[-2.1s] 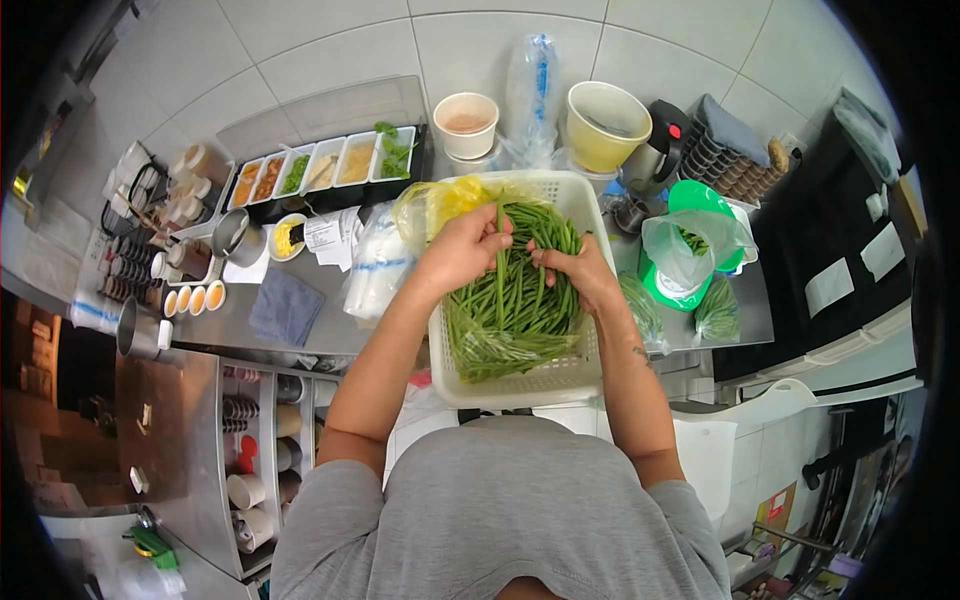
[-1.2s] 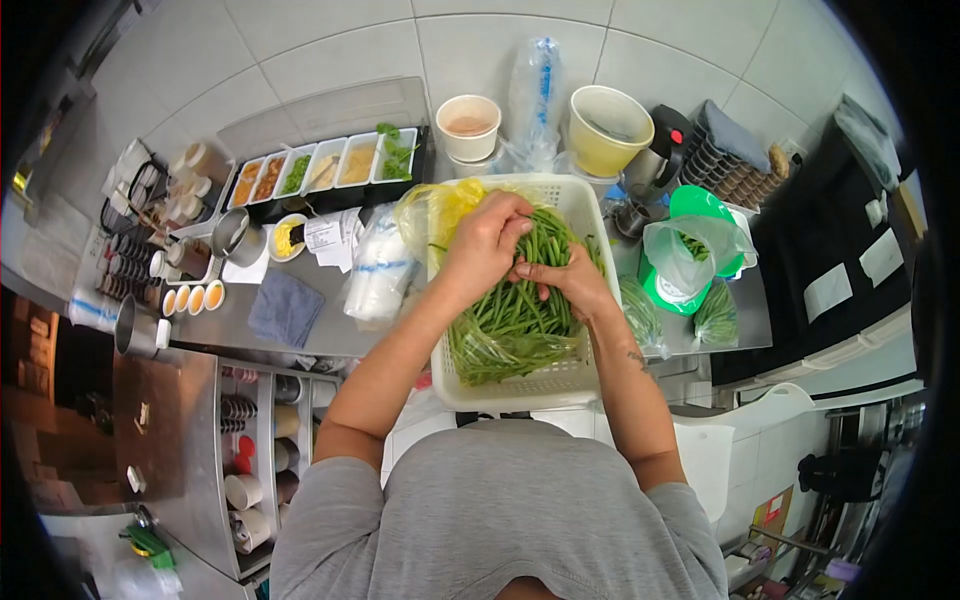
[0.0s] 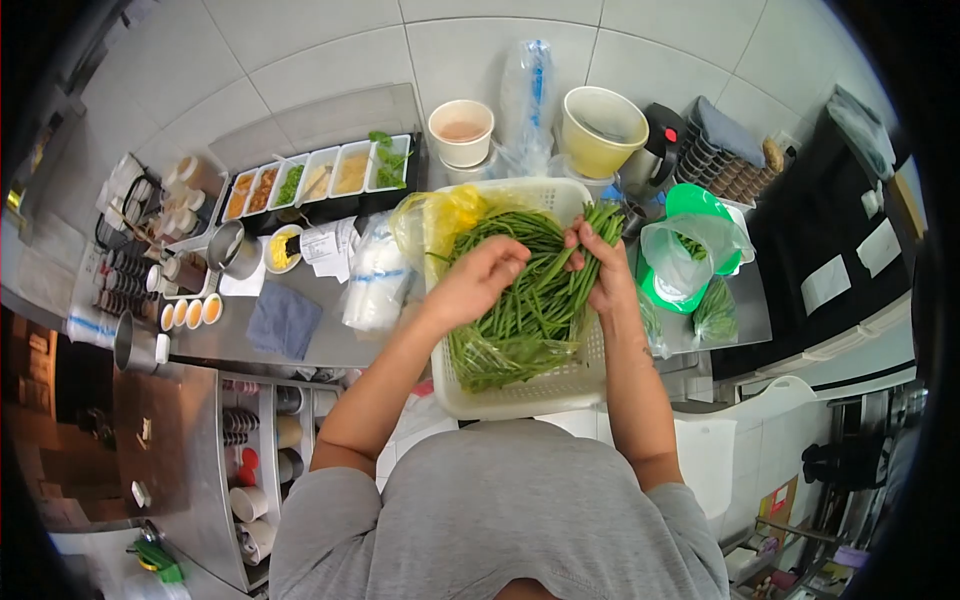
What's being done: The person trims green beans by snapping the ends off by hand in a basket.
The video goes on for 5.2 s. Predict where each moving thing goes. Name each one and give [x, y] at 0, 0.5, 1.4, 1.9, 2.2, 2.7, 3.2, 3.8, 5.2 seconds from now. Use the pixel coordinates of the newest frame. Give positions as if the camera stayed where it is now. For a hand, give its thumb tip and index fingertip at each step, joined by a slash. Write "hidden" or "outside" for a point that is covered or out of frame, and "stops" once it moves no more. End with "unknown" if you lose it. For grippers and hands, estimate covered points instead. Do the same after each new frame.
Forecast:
bunch of long green beans: [588, 252] [587, 259] [600, 258] [600, 260] [582, 265] [575, 270] [590, 261] [583, 264] [573, 276]
left hand: [518, 261]/[523, 259] [535, 259]/[532, 257] [529, 275]/[536, 280] [536, 278]/[535, 278] [507, 250]/[503, 251] [513, 285]/[504, 282] [548, 282]/[552, 281] [505, 273]/[511, 270] [510, 266]/[503, 268]
right hand: [585, 225]/[578, 221] [584, 242]/[575, 235] [608, 232]/[597, 226] [605, 237]/[597, 229] [571, 260]/[570, 245] [548, 271]/[549, 258] [579, 241]/[576, 231] [561, 255]/[564, 248] [555, 274]/[558, 260]

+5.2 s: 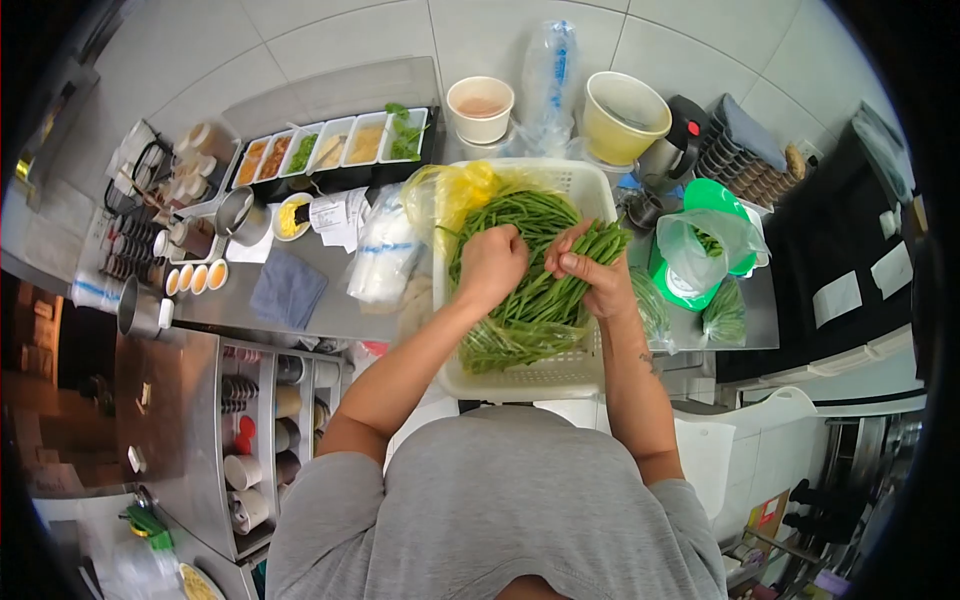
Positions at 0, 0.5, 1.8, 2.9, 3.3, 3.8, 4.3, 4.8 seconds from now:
bunch of long green beans: [585, 259] [570, 256] [554, 261] [572, 270] [590, 252] [573, 266] [572, 260] [566, 255]
left hand: [521, 245]/[514, 247] [521, 234]/[514, 237] [512, 269]/[498, 266] [500, 224]/[498, 233] [516, 306]/[498, 292] [496, 269]/[482, 272] [513, 254]/[510, 242] [522, 211]/[525, 223]
right hand: [566, 256]/[570, 242] [541, 258]/[540, 247] [527, 268]/[528, 256] [547, 275]/[544, 266] [576, 227]/[576, 226] [549, 266]/[547, 257] [545, 253]/[539, 241] [543, 245]/[536, 226]

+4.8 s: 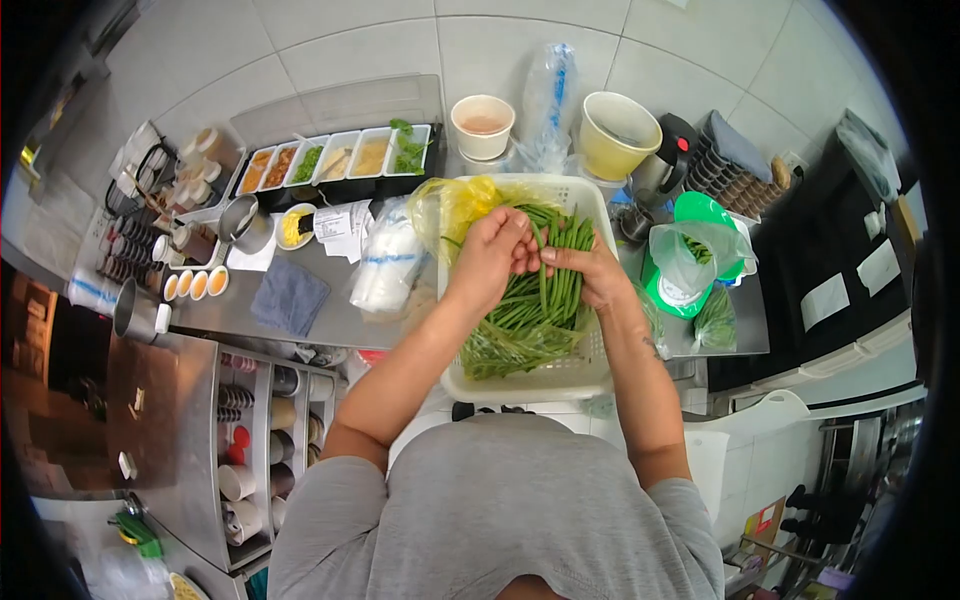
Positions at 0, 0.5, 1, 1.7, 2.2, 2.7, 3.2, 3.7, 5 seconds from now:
bunch of long green beans: [567, 261] [604, 256] [610, 267] [566, 274] [607, 265] [633, 275] [578, 276] [569, 272] [594, 265]
left hand: [526, 220]/[529, 232] [545, 277]/[537, 277] [495, 310]/[496, 297] [534, 270]/[534, 275] [539, 280]/[532, 276] [529, 321]/[521, 305] [515, 273]/[502, 269] [517, 243]/[513, 240] [525, 239]/[521, 238]
right hand: [546, 251]/[539, 235] [608, 225]/[601, 213] [581, 255]/[583, 245] [537, 280]/[536, 265] [597, 244]/[595, 234] [624, 252]/[623, 249] [552, 266]/[551, 258] [539, 267]/[534, 251] [594, 241]/[580, 234]

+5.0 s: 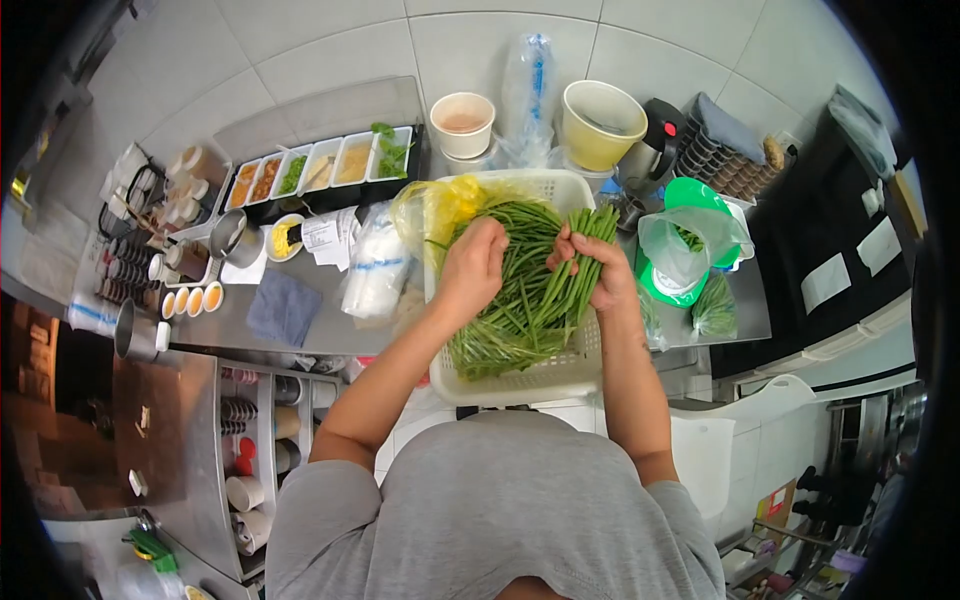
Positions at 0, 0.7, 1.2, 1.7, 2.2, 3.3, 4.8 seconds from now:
bunch of long green beans: [579, 261] [588, 258] [578, 264] [557, 264] [590, 255] [568, 265] [604, 244]
left hand: [508, 239]/[504, 238] [506, 279]/[500, 287] [501, 245]/[491, 251] [508, 264]/[513, 260] [520, 271]/[524, 269] [500, 265]/[498, 258] [502, 246]/[495, 243]
right hand: [578, 236]/[564, 230] [589, 235]/[579, 225] [584, 254]/[573, 240] [535, 270]/[533, 255] [580, 237]/[575, 224] [545, 258]/[543, 246] [597, 229]/[599, 209]

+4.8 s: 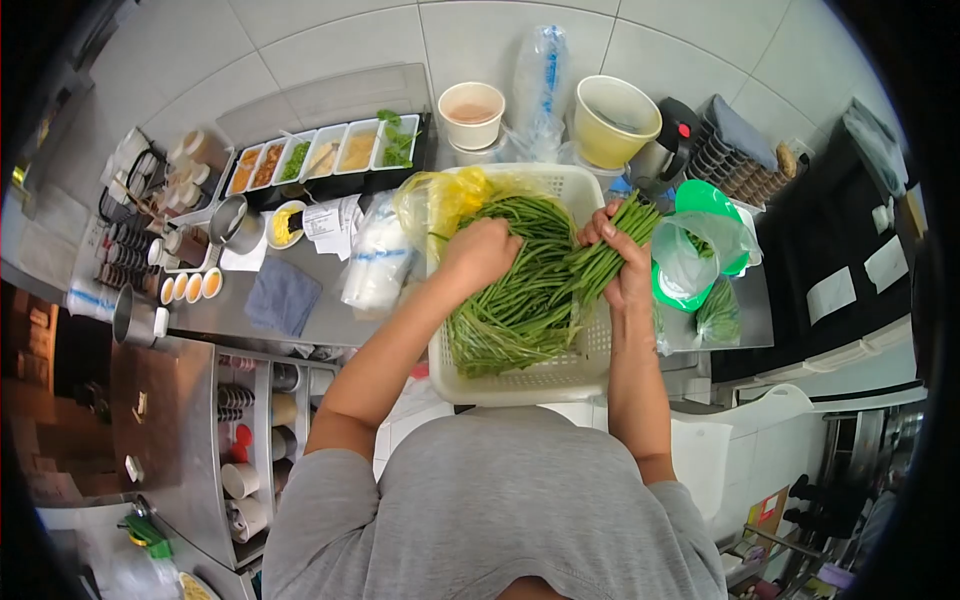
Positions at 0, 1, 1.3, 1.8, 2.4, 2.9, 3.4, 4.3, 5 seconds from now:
bunch of long green beans: [614, 246] [558, 268] [558, 272] [556, 266] [564, 263] [561, 265] [574, 259] [622, 255] [568, 260]
left hand: [508, 242]/[501, 239] [520, 239]/[522, 233] [503, 210]/[496, 210] [526, 231]/[516, 238] [504, 238]/[499, 235] [531, 250]/[531, 245] [516, 210]/[514, 209] [526, 257]/[518, 254] [517, 250]/[507, 251]
right hand: [608, 230]/[610, 209] [536, 276]/[535, 250] [536, 275]/[537, 253] [536, 267]/[532, 244] [550, 256]/[544, 237] [542, 264]/[539, 251] [569, 243]/[561, 225] [644, 229]/[640, 214] [544, 255]/[544, 243]

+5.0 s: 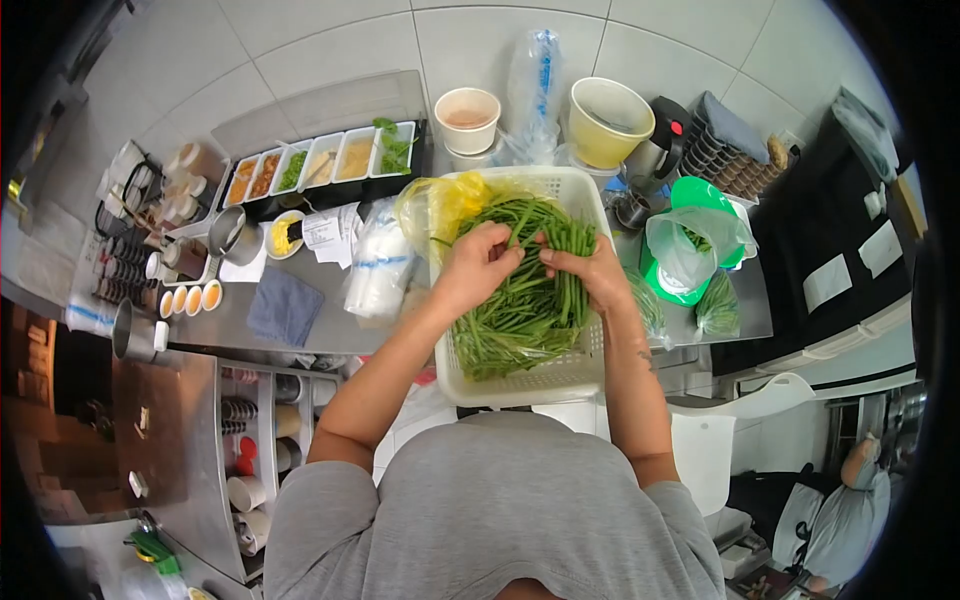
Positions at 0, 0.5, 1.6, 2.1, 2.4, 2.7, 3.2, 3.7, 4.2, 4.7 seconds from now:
bunch of long green beans: [570, 259] [563, 260] [555, 263] [549, 259] [553, 264] [550, 258] [561, 257] [594, 261] [603, 266] [649, 258]
left hand: [519, 252]/[510, 253] [528, 263]/[524, 258] [529, 262]/[523, 252] [517, 241]/[514, 238] [508, 226]/[505, 229] [518, 230]/[512, 228] [522, 285]/[506, 285] [497, 243]/[496, 239] [607, 314]/[581, 223] [651, 284]/[641, 249]
right hand: [546, 255]/[546, 244] [541, 250]/[541, 239] [537, 252]/[537, 235] [528, 269]/[526, 252] [535, 273]/[533, 252] [532, 263]/[529, 240] [552, 226]/[553, 215] [616, 228]/[610, 216] [605, 243]/[575, 213] [705, 246]/[727, 223]

